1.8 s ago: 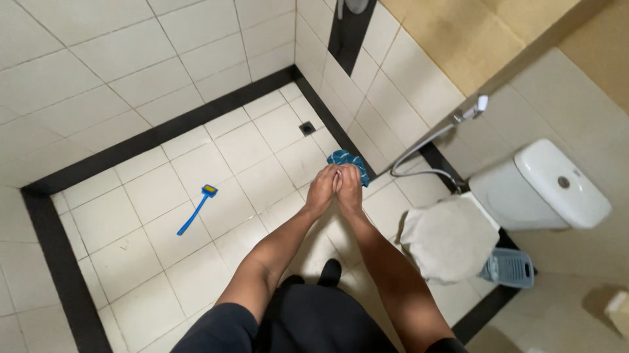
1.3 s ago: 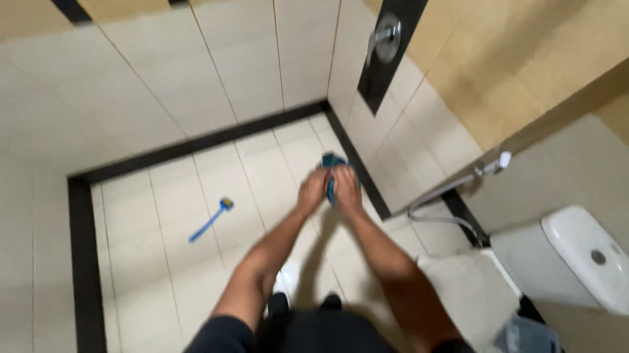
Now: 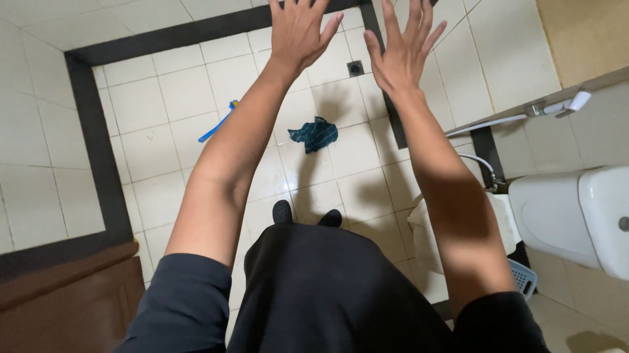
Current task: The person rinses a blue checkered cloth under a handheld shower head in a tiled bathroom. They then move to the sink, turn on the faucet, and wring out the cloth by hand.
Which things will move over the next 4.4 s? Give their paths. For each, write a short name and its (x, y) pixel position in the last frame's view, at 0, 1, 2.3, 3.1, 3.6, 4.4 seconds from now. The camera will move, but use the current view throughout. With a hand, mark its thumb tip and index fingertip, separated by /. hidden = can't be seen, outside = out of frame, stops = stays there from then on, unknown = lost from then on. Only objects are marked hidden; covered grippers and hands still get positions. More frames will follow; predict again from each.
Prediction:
white handheld sprayer with hose: (572, 103) (572, 103) (610, 108) hidden hidden (471, 97)
right hand: (364, 31)/outside (524, 127)/(558, 121) (567, 107)/(602, 99) (564, 101)/(591, 99) (593, 100)/(621, 92) (466, 99)/(470, 81)

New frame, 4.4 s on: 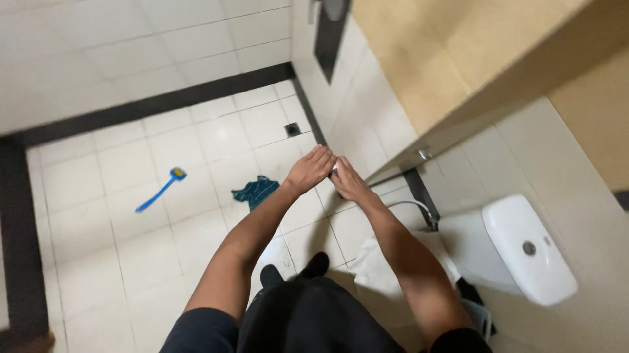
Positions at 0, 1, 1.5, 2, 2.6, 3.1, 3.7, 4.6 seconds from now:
white handheld sprayer with hose: (334, 171) (308, 251) (301, 263) (308, 264) (303, 268) (307, 265) (288, 271) (286, 258)
left hand: (326, 165)/(333, 153) (296, 252)/(296, 237) (294, 264)/(293, 254) (300, 269)/(299, 258) (295, 270)/(294, 260) (299, 266)/(299, 259) (280, 272)/(280, 264) (278, 261)/(278, 251)
right hand: (334, 172)/(334, 156) (302, 253)/(297, 246) (299, 265)/(295, 256) (305, 267)/(302, 259) (300, 272)/(297, 263) (303, 268)/(300, 258) (285, 274)/(283, 264) (283, 261)/(283, 253)

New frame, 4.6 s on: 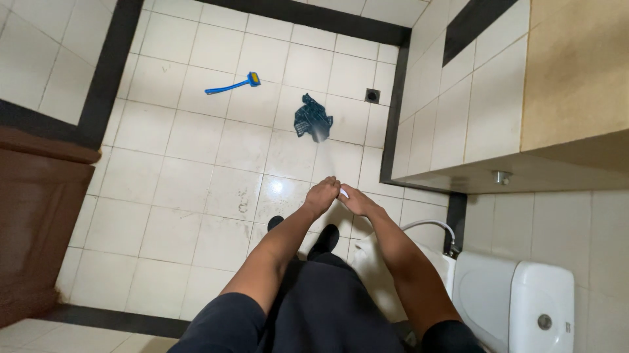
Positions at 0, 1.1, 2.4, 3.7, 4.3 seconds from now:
white handheld sprayer with hose: (343, 192) (351, 188) (334, 186) (352, 181) (355, 182)
left hand: (331, 192)/(335, 184) (340, 186)/(343, 180) (322, 186)/(326, 177) (338, 181)/(344, 170) (342, 182)/(348, 170)
right hand: (337, 194)/(337, 188) (344, 188)/(345, 183) (329, 187)/(328, 180) (346, 182)/(346, 175) (349, 183)/(350, 175)

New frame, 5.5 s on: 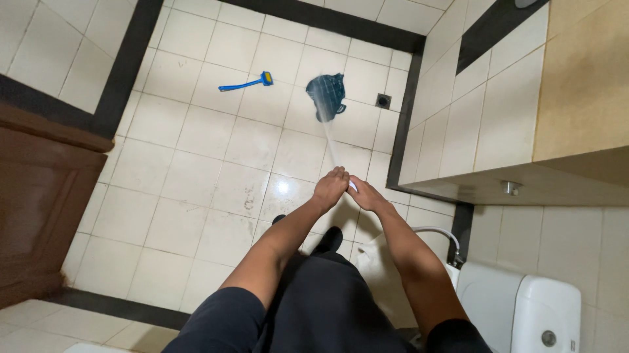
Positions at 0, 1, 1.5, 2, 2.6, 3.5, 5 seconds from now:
white handheld sprayer with hose: (352, 185) (361, 188) (370, 187) (370, 185) (363, 189) (354, 185) (365, 189)
left hand: (338, 185)/(344, 172) (349, 186)/(354, 174) (358, 185)/(365, 173) (358, 183)/(365, 170) (352, 187)/(358, 176) (342, 185)/(347, 173) (353, 187)/(358, 177)
right hand: (346, 187)/(346, 178) (356, 189)/(356, 181) (365, 188)/(366, 179) (364, 185)/(367, 176) (358, 189)/(360, 181) (350, 187)/(349, 179) (360, 189)/(360, 181)

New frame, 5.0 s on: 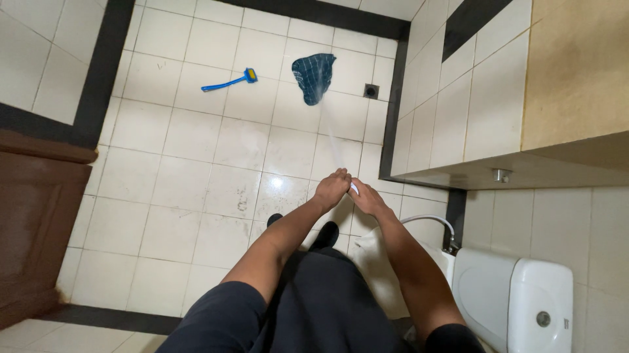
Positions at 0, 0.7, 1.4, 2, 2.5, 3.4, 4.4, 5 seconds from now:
white handheld sprayer with hose: (354, 187) (353, 186) (348, 183) (346, 183) (355, 182) (350, 180) (360, 180) (353, 174)
left hand: (342, 186)/(346, 175) (342, 185)/(346, 175) (336, 182)/(341, 171) (334, 182)/(339, 170) (341, 181)/(347, 168) (338, 178)/(343, 165) (349, 178)/(354, 164) (341, 172)/(346, 159)
right hand: (348, 188)/(349, 180) (348, 188)/(349, 179) (344, 185)/(344, 177) (342, 185)/(341, 175) (349, 184)/(350, 173) (346, 182)/(346, 171) (356, 181)/(356, 169) (349, 176)/(347, 166)

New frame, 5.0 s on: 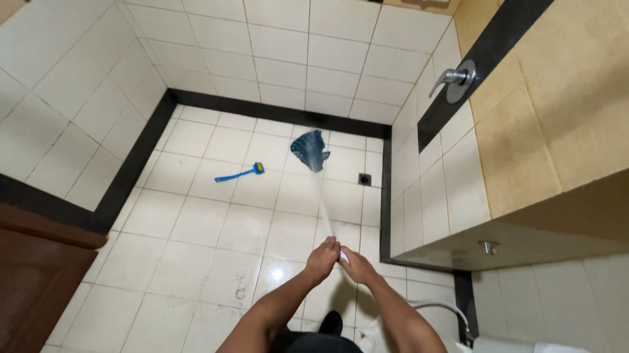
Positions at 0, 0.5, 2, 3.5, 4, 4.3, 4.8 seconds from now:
white handheld sprayer with hose: (343, 256) (341, 264) (333, 283) (334, 289) (368, 305) (361, 308) (319, 308)
left hand: (331, 254)/(336, 242) (330, 261)/(334, 248) (321, 283)/(325, 267) (322, 289)/(325, 272) (355, 299)/(363, 284) (349, 303)/(356, 288) (309, 309)/(311, 292)
right hand: (338, 258)/(337, 248) (336, 265)/(335, 255) (328, 286)/(326, 272) (329, 293)/(327, 280) (361, 305)/(363, 290) (354, 308)/(355, 293) (315, 312)/(311, 298)

